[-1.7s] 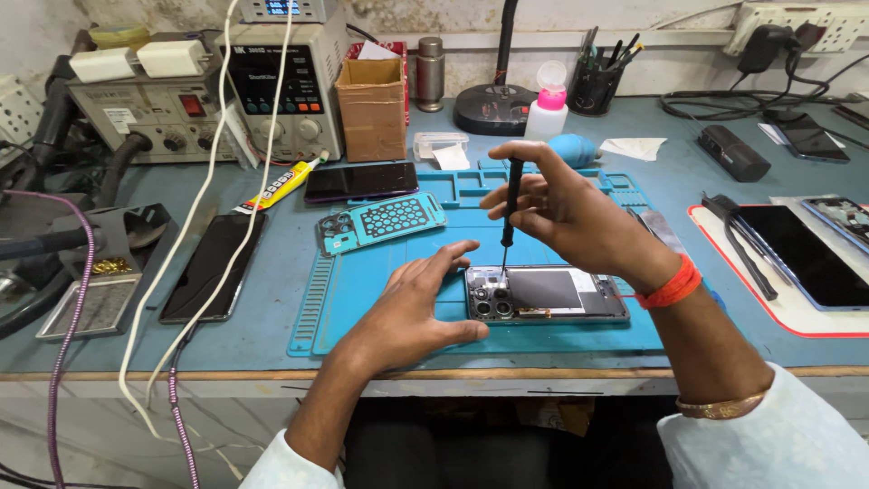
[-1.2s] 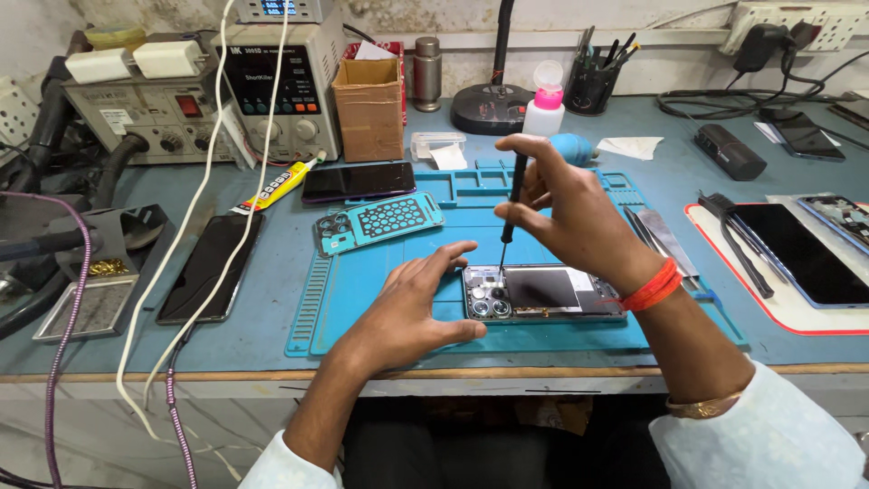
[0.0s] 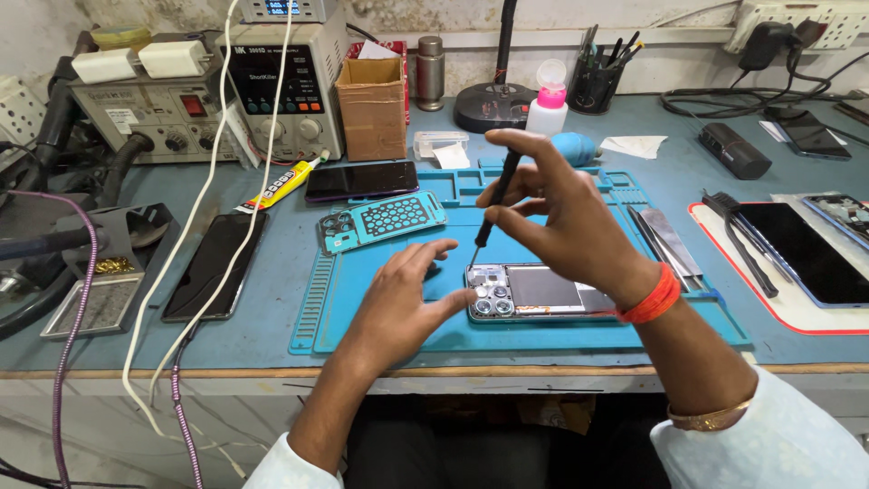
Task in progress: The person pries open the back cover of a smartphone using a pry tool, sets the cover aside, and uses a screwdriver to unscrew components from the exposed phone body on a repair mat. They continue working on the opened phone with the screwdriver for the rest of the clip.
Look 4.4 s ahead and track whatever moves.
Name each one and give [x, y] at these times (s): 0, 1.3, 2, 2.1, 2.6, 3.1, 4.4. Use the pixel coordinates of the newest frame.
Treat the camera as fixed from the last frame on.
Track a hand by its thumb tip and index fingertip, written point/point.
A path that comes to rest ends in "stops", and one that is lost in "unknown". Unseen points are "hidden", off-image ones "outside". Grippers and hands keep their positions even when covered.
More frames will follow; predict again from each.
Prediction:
black precision screwdriver: [493, 211] [480, 216] [482, 215] [477, 218] [479, 224] [490, 221] [499, 230]
left hand: [474, 300]/[453, 244] [471, 301]/[457, 256] [493, 240]/[483, 192] [490, 252]/[482, 210] [464, 269]/[474, 259] [460, 268]/[470, 254] [469, 270]/[473, 261]
right hand: [492, 214]/[493, 136] [469, 210]/[454, 150] [473, 198]/[488, 183] [468, 205]/[475, 190] [471, 209]/[485, 207] [482, 217]/[486, 198] [498, 222]/[499, 213]

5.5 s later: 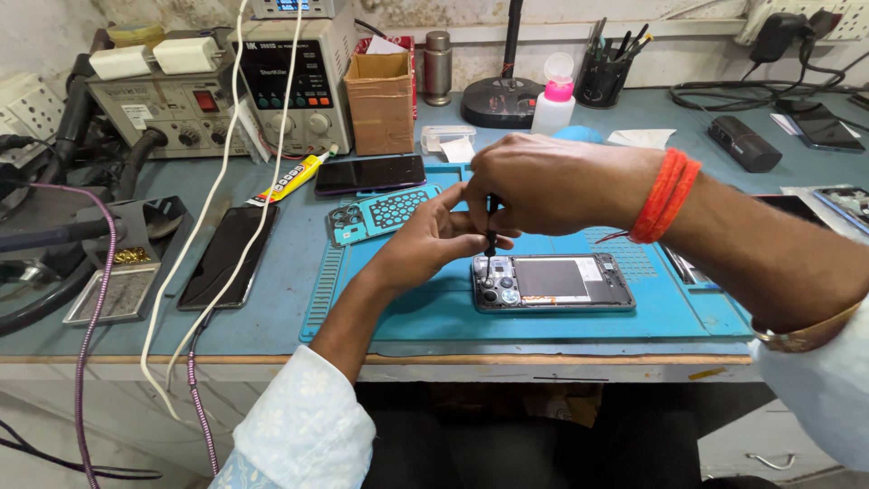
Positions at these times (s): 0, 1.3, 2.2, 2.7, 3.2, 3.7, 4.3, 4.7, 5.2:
left hand: [484, 246]/[497, 196] [476, 271]/[488, 242] [478, 273]/[488, 250] [480, 273]/[489, 251] [457, 292]/[453, 284] [459, 295]/[453, 288] [454, 289]/[460, 279] [459, 295]/[466, 282] [498, 257]/[490, 199]
right hand: [489, 231]/[488, 226] [488, 220]/[500, 222] [489, 226]/[498, 218] [504, 222]/[503, 207] [498, 223]/[493, 219] [495, 222]/[496, 215] [490, 228]/[525, 220] [491, 234]/[521, 227] [488, 236]/[495, 228]

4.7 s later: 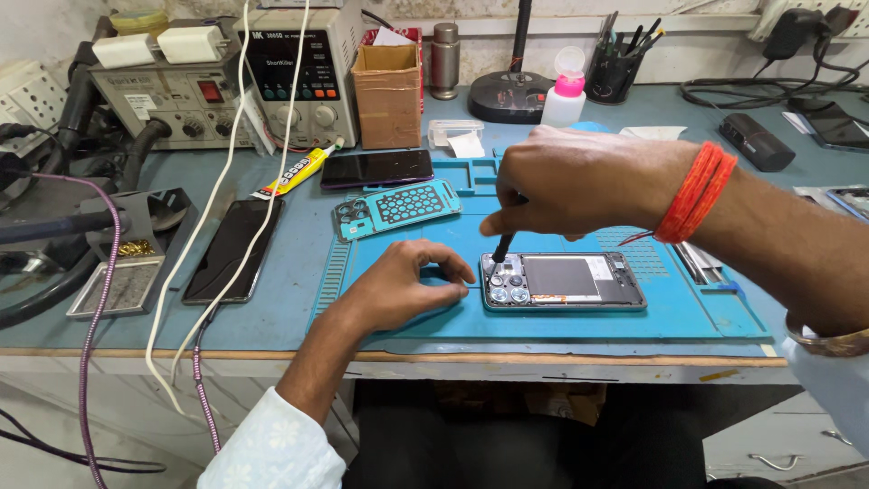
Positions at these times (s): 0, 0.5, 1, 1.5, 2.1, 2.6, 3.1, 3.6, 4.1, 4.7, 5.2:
left hand: [462, 293]/[469, 279] [503, 255]/[495, 195] [506, 257]/[496, 182] [503, 271]/[501, 200] [508, 262]/[498, 185] [475, 276]/[482, 228] [475, 280]/[485, 245] [476, 281]/[486, 250] [485, 290]/[479, 274] [467, 289]/[463, 280] [462, 284]/[464, 279]
right hand: [496, 231]/[527, 225] [493, 233]/[500, 225] [492, 240]/[482, 222] [480, 234]/[474, 221] [505, 224]/[527, 230] [503, 235]/[498, 222] [507, 237]/[502, 221] [504, 230]/[503, 216] [503, 224]/[498, 212] [509, 233]/[507, 228] [489, 232]/[514, 227]

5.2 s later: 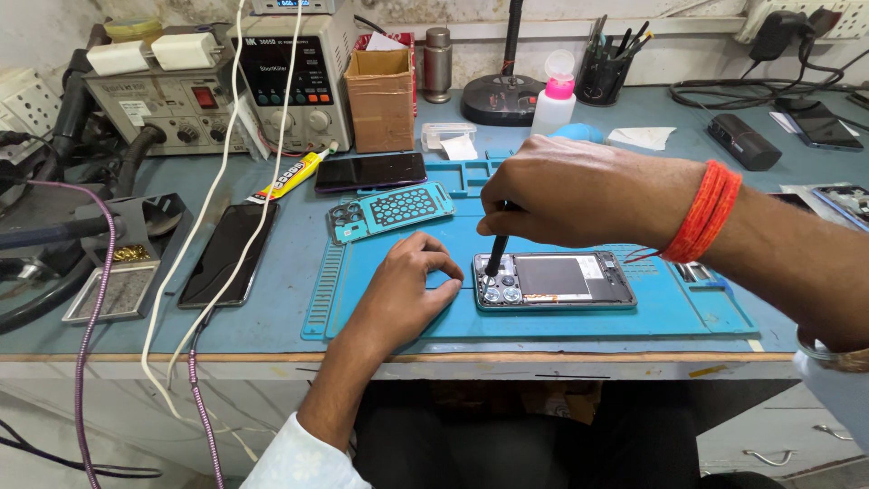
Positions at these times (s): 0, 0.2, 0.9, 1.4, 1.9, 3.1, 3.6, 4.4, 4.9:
black precision screwdriver: [500, 246] [502, 247] [493, 250] [498, 254] [542, 244] [545, 255] [532, 253] [538, 251] [540, 242]
left hand: [455, 286]/[457, 281] [457, 285]/[458, 278] [490, 282]/[495, 238] [470, 270]/[479, 241] [468, 316]/[478, 305] [483, 290]/[486, 276] [547, 267]/[532, 189] [544, 280]/[532, 192] [549, 276]/[537, 188]
right hand: [480, 234]/[505, 228] [480, 237]/[516, 232] [485, 242]/[486, 233] [499, 251]/[489, 245] [550, 241]/[544, 234] [528, 250]/[550, 240] [530, 258]/[525, 251] [515, 263]/[523, 251] [520, 259]/[530, 250]

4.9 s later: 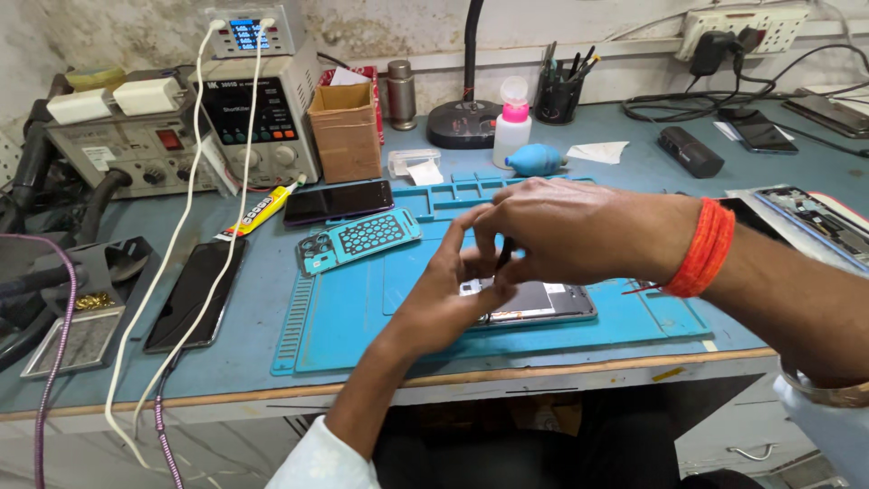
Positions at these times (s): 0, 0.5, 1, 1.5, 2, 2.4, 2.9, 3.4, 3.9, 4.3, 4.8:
black precision screwdriver: [504, 261] [502, 267] [505, 274] [501, 275] [514, 268] [512, 247] [489, 275] stops
left hand: [517, 294]/[499, 208] [499, 287]/[495, 225] [491, 310]/[489, 253] [485, 325]/[492, 316] [487, 327]/[490, 316] [445, 296]/[446, 289] [423, 314]/[428, 302] [424, 307]/[432, 303] [465, 292]/[472, 243] [494, 287]/[485, 228] [494, 295]/[476, 225]
right hand: [483, 280]/[494, 270] [482, 269]/[511, 274] [499, 267]/[502, 254] [499, 277]/[495, 261] [517, 264]/[512, 256] [520, 243]/[507, 235] [494, 268]/[490, 263] [474, 272]/[494, 263] [474, 275]/[499, 265] [477, 264]/[509, 259] [485, 267]/[507, 272]

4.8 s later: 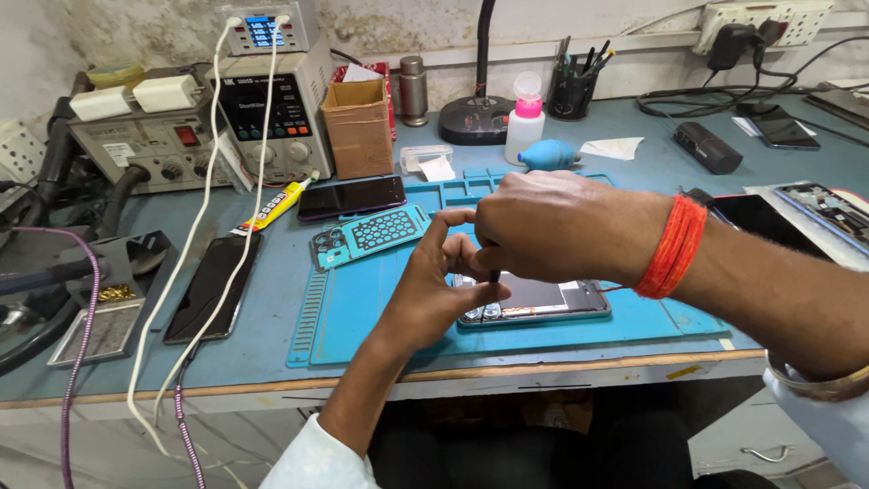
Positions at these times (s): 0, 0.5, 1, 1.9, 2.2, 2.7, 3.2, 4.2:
black precision screwdriver: [493, 273] [489, 273] [487, 275] [484, 259] [478, 263] [492, 260] [494, 256] [550, 237]
left hand: [505, 293]/[487, 221] [516, 298]/[487, 217] [521, 301]/[486, 210] [472, 331]/[466, 299] [447, 324]/[441, 313] [440, 316]/[434, 311] [440, 312]/[437, 302] [481, 332]/[472, 254]
right hand: [496, 265]/[519, 270] [476, 279]/[471, 275] [466, 283]/[452, 276] [488, 265]/[482, 253] [481, 268]/[471, 258] [493, 254]/[493, 247] [489, 249]/[501, 241] [560, 239]/[555, 218]

